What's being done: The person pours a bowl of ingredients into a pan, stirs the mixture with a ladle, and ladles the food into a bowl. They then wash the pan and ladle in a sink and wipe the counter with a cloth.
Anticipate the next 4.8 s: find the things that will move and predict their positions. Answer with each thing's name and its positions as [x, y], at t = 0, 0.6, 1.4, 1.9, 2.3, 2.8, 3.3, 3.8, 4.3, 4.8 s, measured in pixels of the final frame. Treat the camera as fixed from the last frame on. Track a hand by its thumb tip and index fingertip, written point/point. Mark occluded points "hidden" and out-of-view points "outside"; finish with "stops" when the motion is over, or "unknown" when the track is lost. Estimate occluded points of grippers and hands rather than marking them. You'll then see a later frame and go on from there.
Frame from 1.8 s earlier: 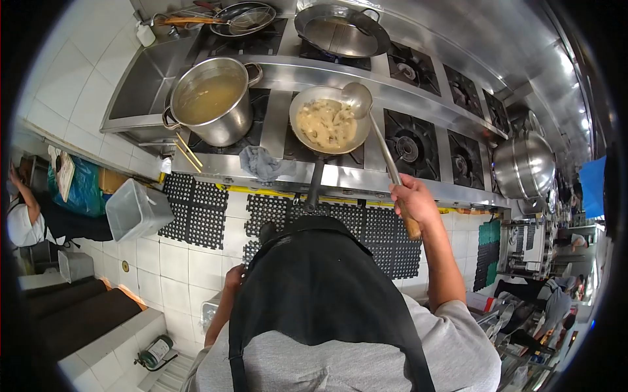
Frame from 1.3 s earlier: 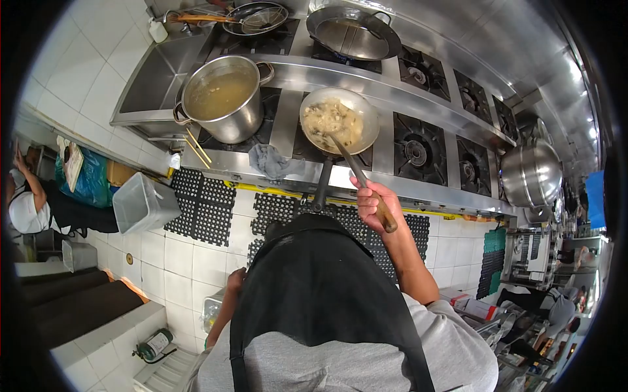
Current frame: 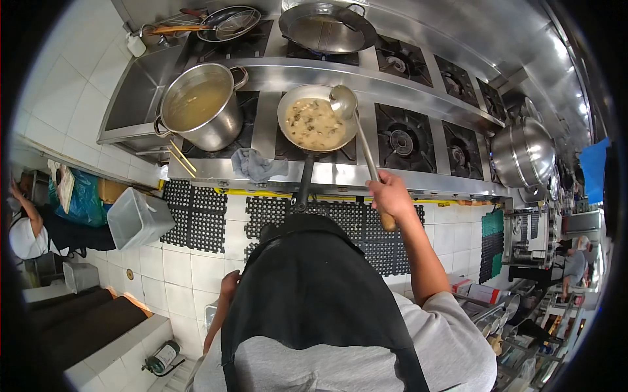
long metal ladle with wooden handle: [365, 147] [340, 163] [376, 147] [337, 148] [337, 168] [371, 157] [387, 136] [384, 137] [383, 142] [382, 148]
gray cloth: [256, 165] [256, 165] [256, 165] [256, 165] [256, 165] [256, 165] [256, 165] [256, 165] [256, 165] [282, 166]
left hand: [243, 281]/[239, 275] [236, 277]/[235, 271] [244, 274]/[243, 268] [237, 278]/[236, 273] [236, 277]/[235, 272] [242, 279]/[237, 269] [242, 273]/[242, 269] [242, 275]/[238, 268] [233, 233]/[235, 234] [292, 183]/[287, 170]
right hand: [367, 183]/[368, 184] [359, 183]/[344, 181] [382, 179]/[376, 171] [341, 182]/[339, 180] [357, 188]/[343, 187] [383, 193]/[374, 186] [393, 181]/[386, 168] [391, 181]/[385, 175] [391, 190]/[384, 180] [397, 197]/[389, 179]

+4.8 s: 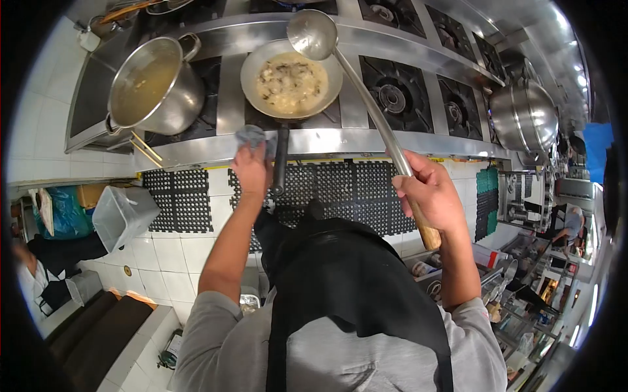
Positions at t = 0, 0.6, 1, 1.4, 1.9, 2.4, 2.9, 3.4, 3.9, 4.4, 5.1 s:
long metal ladle with wooden handle: [375, 116] [397, 122] [390, 126] [348, 137] [326, 126] [316, 123] [319, 120] [308, 126] [296, 124] [299, 128] [314, 135]
gray cloth: [254, 139] [353, 136] [233, 144] [213, 145] [194, 146] [212, 146] [212, 146] [212, 146] [209, 139] [126, 168] [154, 160]
pair of wooden chopsticks: [146, 149] [146, 149] [146, 149] [146, 149] [146, 149] [146, 149] [138, 148] [136, 126] [140, 131] stops
left hand: [268, 158]/[260, 143] [352, 160]/[360, 147] [239, 166]/[241, 151] [221, 167]/[222, 153] [195, 164]/[197, 153] [163, 152]/[155, 156] [148, 167]/[144, 171] [139, 141]/[136, 142] [217, 159]/[213, 144] [130, 175]/[124, 168] [155, 164]/[142, 160]
right hand: [398, 182]/[386, 156] [421, 192]/[410, 167] [408, 198]/[397, 178] [367, 200]/[358, 179] [345, 194]/[340, 172] [335, 194]/[331, 172] [338, 190]/[335, 169] [326, 193]/[324, 172] [317, 189]/[316, 168] [323, 205]/[319, 179] [330, 202]/[327, 180]

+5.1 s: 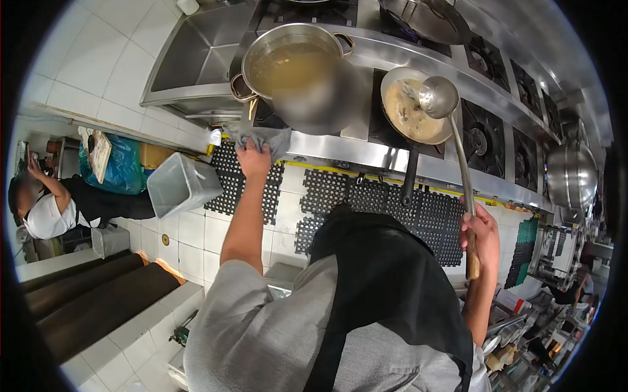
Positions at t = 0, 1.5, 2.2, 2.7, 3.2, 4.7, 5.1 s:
long metal ladle with wooden handle: [463, 165] [462, 162] [474, 158] [448, 163] [463, 168] [467, 169] [483, 166]
gray cloth: [266, 140] [305, 144] [311, 147] [344, 139] stops
left hand: [265, 145]/[250, 137] [307, 147]/[300, 135] [308, 156]/[307, 137] [344, 160]/[340, 131] [298, 235]/[286, 227] [300, 231]/[300, 234] [307, 226]/[302, 231]
right hand: [467, 216]/[462, 200] [468, 213]/[462, 198] [470, 205]/[465, 196] [454, 184]/[443, 181] [465, 200]/[455, 193] [472, 196]/[461, 188] [482, 201]/[474, 191]

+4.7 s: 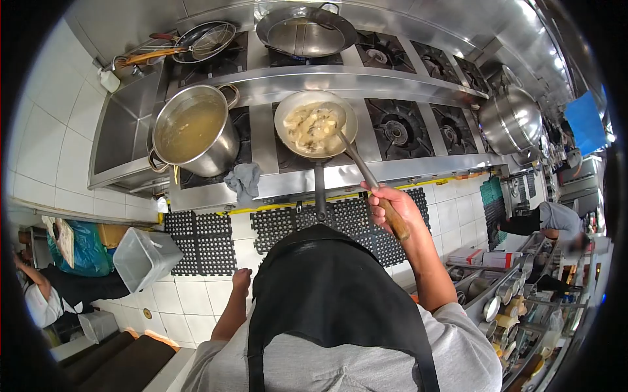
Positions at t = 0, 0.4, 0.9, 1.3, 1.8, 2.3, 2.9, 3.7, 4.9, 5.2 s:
long metal ladle with wooden handle: [362, 167] [377, 158] [368, 148] [338, 161] [344, 173] [373, 158] [361, 154] [352, 172] [350, 162] [361, 154]
right hand: [376, 189]/[364, 186] [386, 191]/[378, 184] [375, 187]/[369, 181] [345, 190]/[339, 186] [359, 196]/[345, 191] [383, 195]/[373, 183] [364, 194]/[360, 186] [368, 194]/[354, 190] [368, 213]/[372, 192] [370, 197]/[374, 179]

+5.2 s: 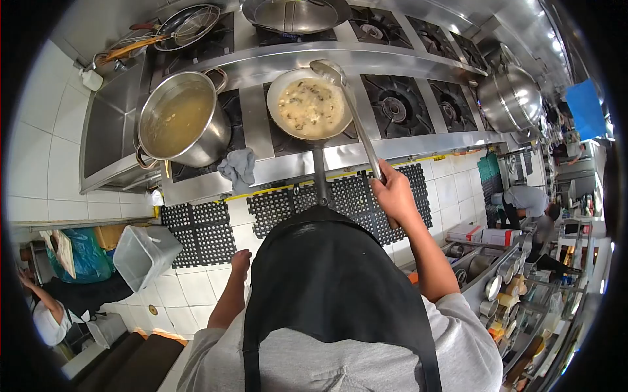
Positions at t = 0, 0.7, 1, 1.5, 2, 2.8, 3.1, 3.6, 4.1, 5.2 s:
long metal ladle with wooden handle: [363, 135] [358, 147] [370, 133] [363, 126] [359, 135] [370, 139] [374, 130] [358, 166] [440, 202] [477, 333]
silver frying pan with black handle: [310, 107] [310, 107] [310, 107] [310, 107] [310, 107] [310, 107] [310, 107] [312, 109] [379, 138] [482, 292]
left hand: [249, 254]/[250, 256] [248, 257]/[249, 259] [256, 244]/[256, 241] [303, 192]/[298, 191] [306, 177]/[312, 177] [306, 179]/[302, 179] [315, 160]/[334, 171] [311, 168]/[311, 176] [347, 199]/[342, 196] [463, 298]/[462, 293]
right hand: [374, 180]/[377, 161] [375, 174]/[360, 167] [380, 169]/[370, 159] [376, 172]/[369, 160] [371, 173]/[366, 163] [389, 180]/[377, 170] [384, 171]/[383, 156] [353, 172]/[354, 185] [427, 259]/[425, 242] [461, 349]/[461, 341]

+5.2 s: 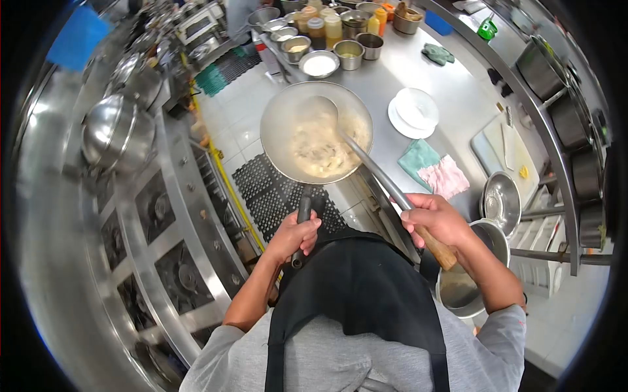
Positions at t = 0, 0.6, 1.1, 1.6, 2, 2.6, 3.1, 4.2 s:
long metal ladle with wooden handle: [376, 171] [374, 107] [430, 110] [433, 135] [435, 139] [427, 113] [408, 112] [437, 142]
silver frying pan with black handle: [316, 135] [347, 94] [362, 82] [353, 73] [355, 74] [377, 79] [374, 79] [361, 74]
left hand: [320, 222]/[313, 222] [314, 143]/[308, 142] [330, 127]/[324, 127] [326, 118]/[322, 117] [326, 119]/[322, 118] [343, 123]/[338, 122] [342, 126]/[336, 124] [335, 120]/[329, 118]
right hand: [404, 217]/[392, 209] [400, 140]/[379, 139] [448, 149]/[430, 138] [434, 164]/[426, 160] [418, 178]/[421, 169] [418, 164]/[429, 149] [431, 145]/[411, 140] [422, 182]/[428, 172]

